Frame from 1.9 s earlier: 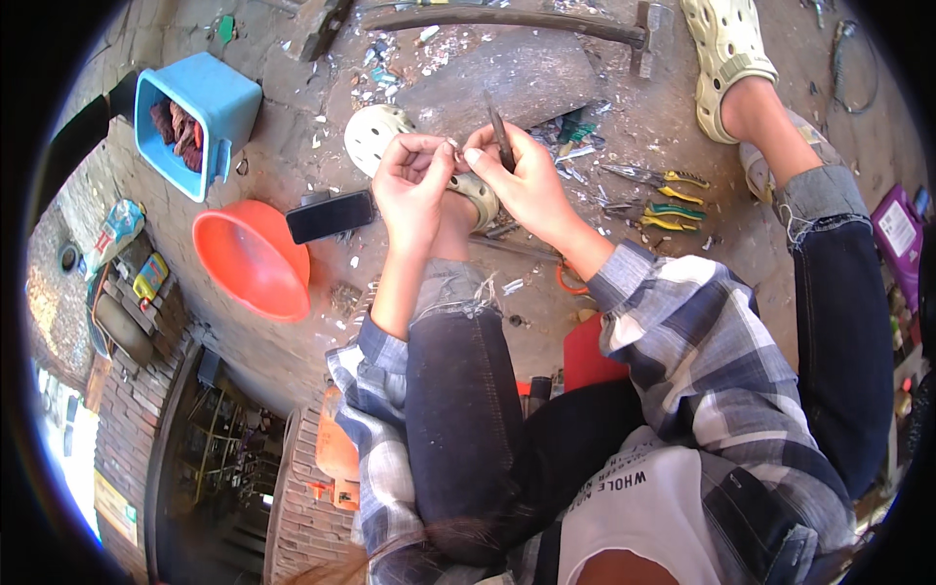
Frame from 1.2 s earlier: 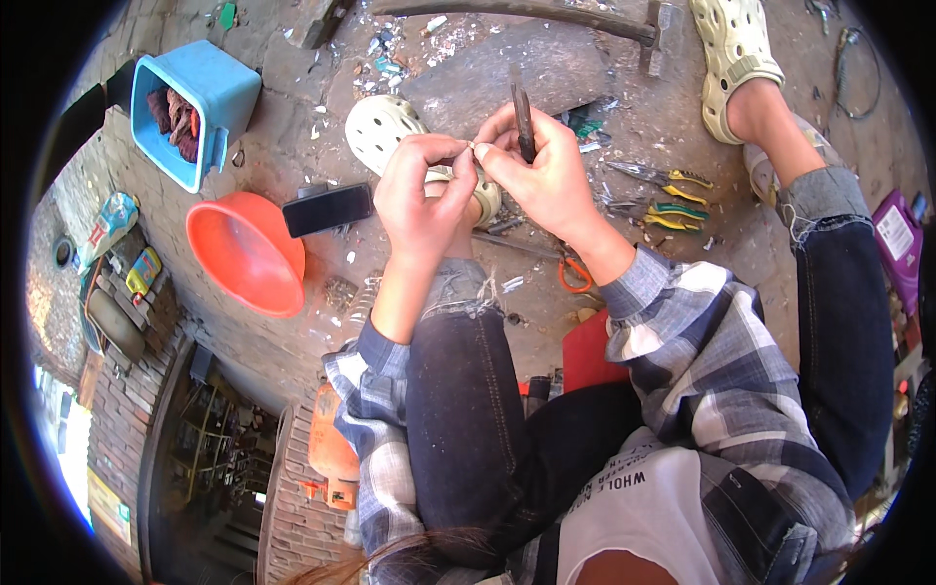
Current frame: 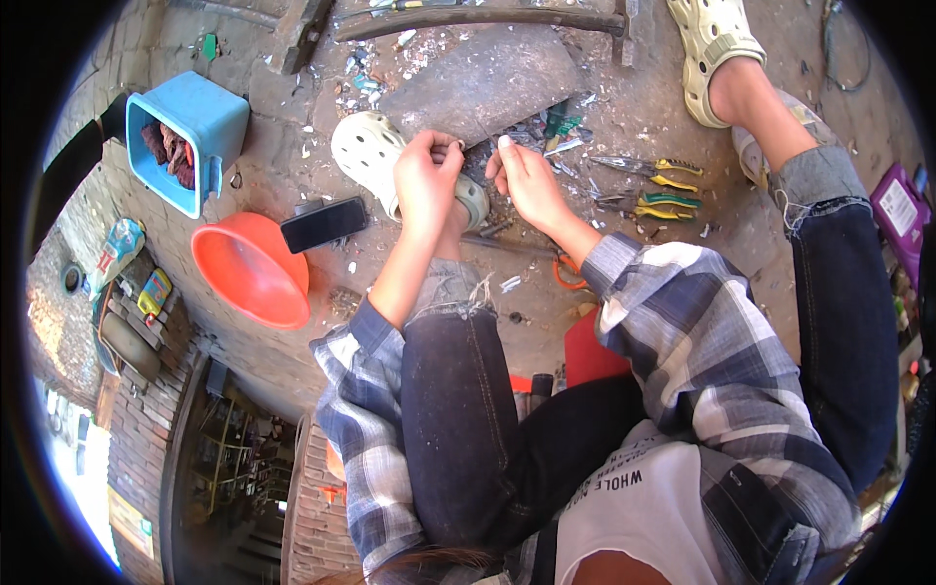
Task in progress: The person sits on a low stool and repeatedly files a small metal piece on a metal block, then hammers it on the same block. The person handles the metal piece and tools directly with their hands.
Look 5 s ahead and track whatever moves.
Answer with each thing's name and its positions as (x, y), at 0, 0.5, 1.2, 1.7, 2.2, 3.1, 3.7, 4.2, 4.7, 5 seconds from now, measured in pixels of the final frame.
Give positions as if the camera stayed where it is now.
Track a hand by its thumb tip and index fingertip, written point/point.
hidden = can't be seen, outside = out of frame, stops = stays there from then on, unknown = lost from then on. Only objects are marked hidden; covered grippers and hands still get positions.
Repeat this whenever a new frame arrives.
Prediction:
small copper metal piece: (461, 145) (464, 146) (466, 142) (462, 144) (461, 143) (457, 139) (426, 160) (419, 166) (422, 160) (425, 158)
left hand: (457, 147)/(452, 145) (458, 146)/(451, 145) (460, 146)/(452, 146) (458, 146)/(450, 147) (456, 144)/(449, 145) (457, 141)/(450, 139) (420, 167)/(407, 150) (410, 176)/(405, 161) (415, 171)/(416, 150) (420, 168)/(419, 148)
right hand: (501, 139)/(495, 175) (487, 145)/(485, 186) (484, 145)/(489, 185) (481, 146)/(488, 182) (472, 152)/(484, 177) (490, 140)/(484, 179) (440, 167)/(438, 156) (430, 176)/(427, 161) (436, 175)/(442, 162) (435, 174)/(441, 159)

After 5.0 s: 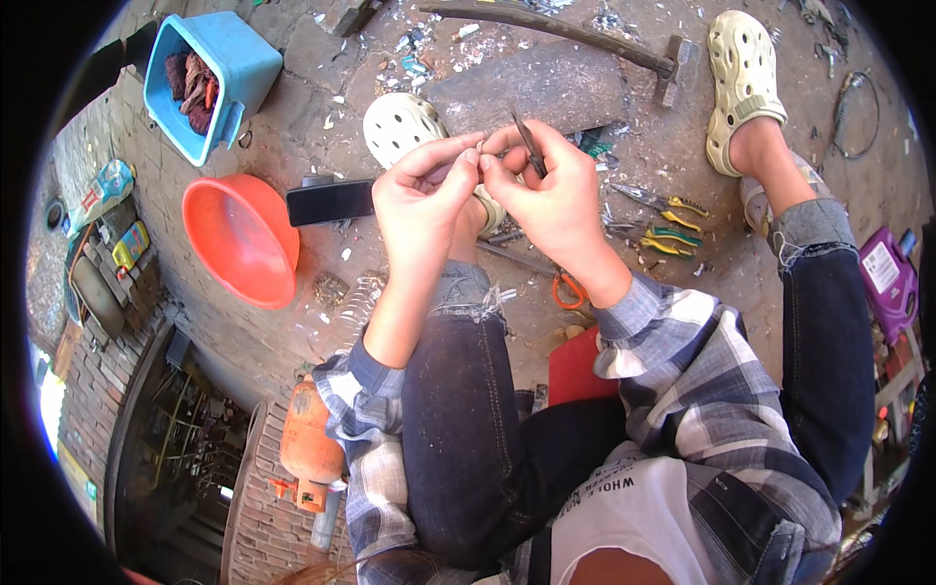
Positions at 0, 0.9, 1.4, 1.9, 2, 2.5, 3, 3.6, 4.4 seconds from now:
flat steel chisel-like file: (529, 148) (541, 144) (547, 135) (538, 134) (541, 134) (519, 151) hidden hidden hidden
small copper metal piece: (478, 148) (489, 149) (493, 144) (503, 148) (501, 145) (497, 136) (494, 143) stops
left hand: (471, 157)/(473, 137) (482, 157)/(483, 139) (487, 159)/(483, 133) (495, 162)/(490, 141) (496, 157)/(491, 140) (495, 140)/(487, 132) stops
right hand: (487, 165)/(494, 152) (495, 162)/(499, 154) (501, 153)/(502, 147) (507, 156)/(505, 150) (510, 150)/(507, 149) (530, 151)/(507, 186) (513, 153)/(496, 192) stops

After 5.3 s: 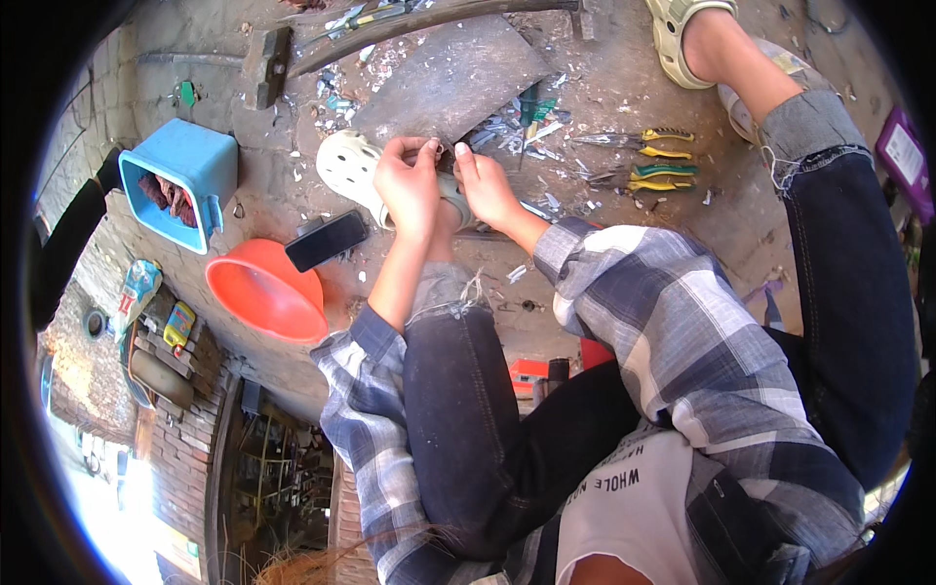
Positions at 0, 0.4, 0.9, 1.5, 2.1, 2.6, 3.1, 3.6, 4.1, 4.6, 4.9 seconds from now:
flat steel chisel-like file: hidden hidden hidden (450, 142) (436, 124) (451, 87) (455, 94) (455, 93) (459, 99) (480, 92) (494, 83)
small copper metal piece: (439, 148) (440, 147) (435, 156) (407, 171) (390, 165) (400, 138) (409, 138) (410, 138) (412, 137) (314, 5) hidden
left hand: (429, 143)/(425, 147) (431, 143)/(426, 146) (427, 151)/(424, 153) (395, 174)/(397, 156) (377, 170)/(389, 164) (383, 143)/(398, 141) (398, 145)/(409, 138) (407, 155)/(398, 130) (408, 147)/(402, 130) (306, 23)/(294, 19) (347, 103)/(353, 123)
right hand: (457, 147)/(455, 181) (451, 151)/(460, 178) (449, 152)/(461, 178) (416, 169)/(415, 160) (403, 165)/(397, 159) (409, 132)/(407, 131) (417, 136)/(417, 139) (423, 131)/(415, 143) (421, 134)/(422, 140) (443, 120)/(442, 126) (458, 107)/(466, 93)

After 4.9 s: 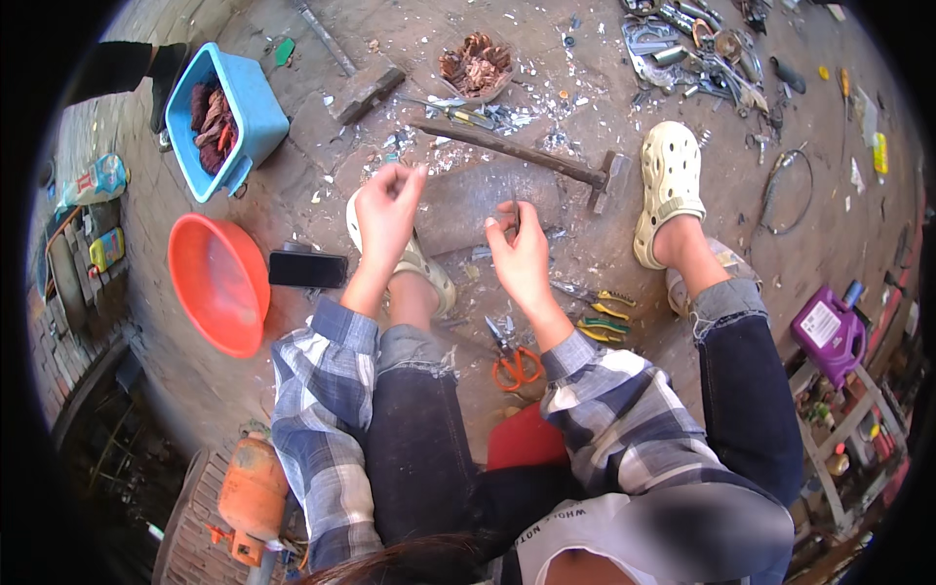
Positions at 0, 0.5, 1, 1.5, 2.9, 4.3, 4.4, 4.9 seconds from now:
flat steel chisel-like file: (515, 216) (502, 186) stops
clear plastic jar of copper scraps: (475, 69) (467, 69) (491, 40) (503, 62) (499, 62) (504, 53) (504, 53) hidden
left hand: (420, 171)/(412, 189) (427, 233)/(421, 242) (426, 234)/(419, 243) (427, 230)/(421, 239) (426, 232)/(419, 241) (427, 232)/(421, 240) (425, 233)/(418, 242) (425, 225)/(418, 235)
right hand: (489, 222)/(498, 214) (504, 75)/(507, 99) (557, 52)/(541, 73) (548, 49)/(536, 71) (539, 56)/(530, 40) (554, 25)/(563, 52) (551, 20)/(561, 47) (664, 149)/(643, 160)

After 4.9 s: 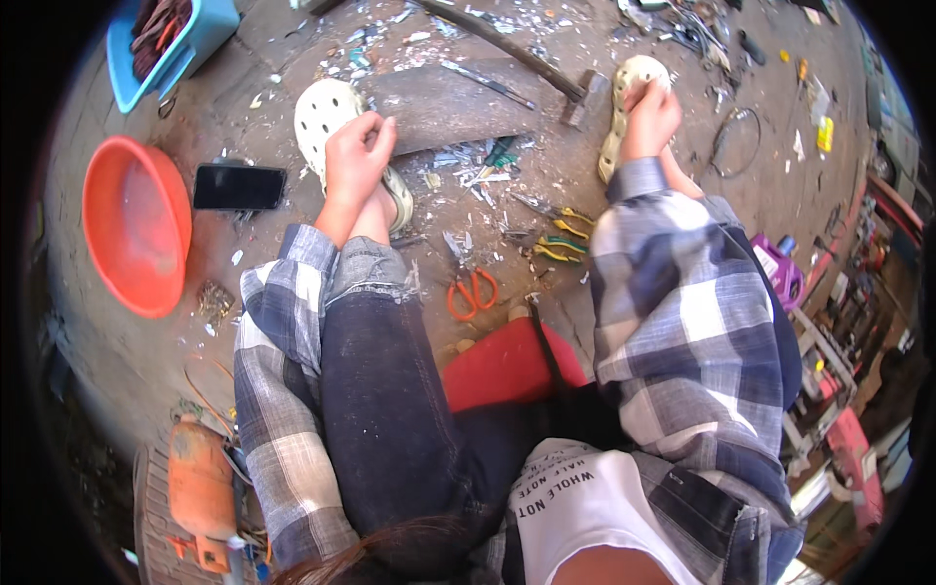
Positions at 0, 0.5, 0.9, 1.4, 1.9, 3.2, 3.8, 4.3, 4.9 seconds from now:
dark cylindrical metal piece: hidden hidden hidden (435, 219) (419, 214) (433, 168) (426, 159) (426, 159) (439, 159)
left hand: (393, 124)/(382, 136) (382, 161)/(375, 174) (289, 195)/(304, 204) (306, 192)/(314, 189) (413, 233)/(413, 191) (404, 158)/(419, 160) (411, 159)/(419, 158) (419, 164)/(421, 148) (430, 174)/(425, 147)
right hand: (647, 78)/(624, 85) (474, 219)/(480, 217) (419, 251)/(419, 234) (438, 228)/(428, 224) (435, 234)/(433, 206) (440, 191)/(455, 164) (453, 181)/(453, 162) (449, 183)/(454, 163) (459, 175)/(468, 158)

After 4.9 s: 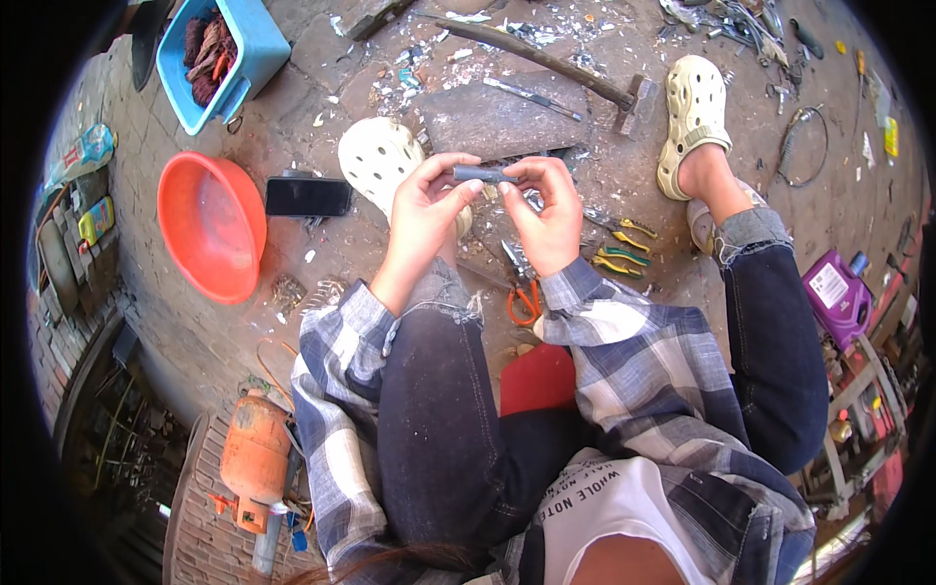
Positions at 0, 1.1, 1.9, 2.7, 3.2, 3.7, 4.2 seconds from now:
dark cylindrical metal piece: (484, 174) hidden (473, 138) hidden hidden hidden hidden
hammer with long wooden handle: (547, 60) (547, 60) (560, 68) (604, 188) (597, 209) (559, 200) (577, 132)
left hand: (478, 188)/(473, 161) (465, 125)/(467, 113) (407, 183)/(396, 169) outside (576, 518)/(587, 510) (564, 498)/(565, 491) (566, 511)/(567, 506)
right hand: (507, 188)/(514, 171) (555, 222)/(562, 224) (572, 57)/(553, 52) (605, 133)/(578, 141) (621, 143)/(609, 157) (541, 199)/(549, 215) (559, 125)/(560, 156)

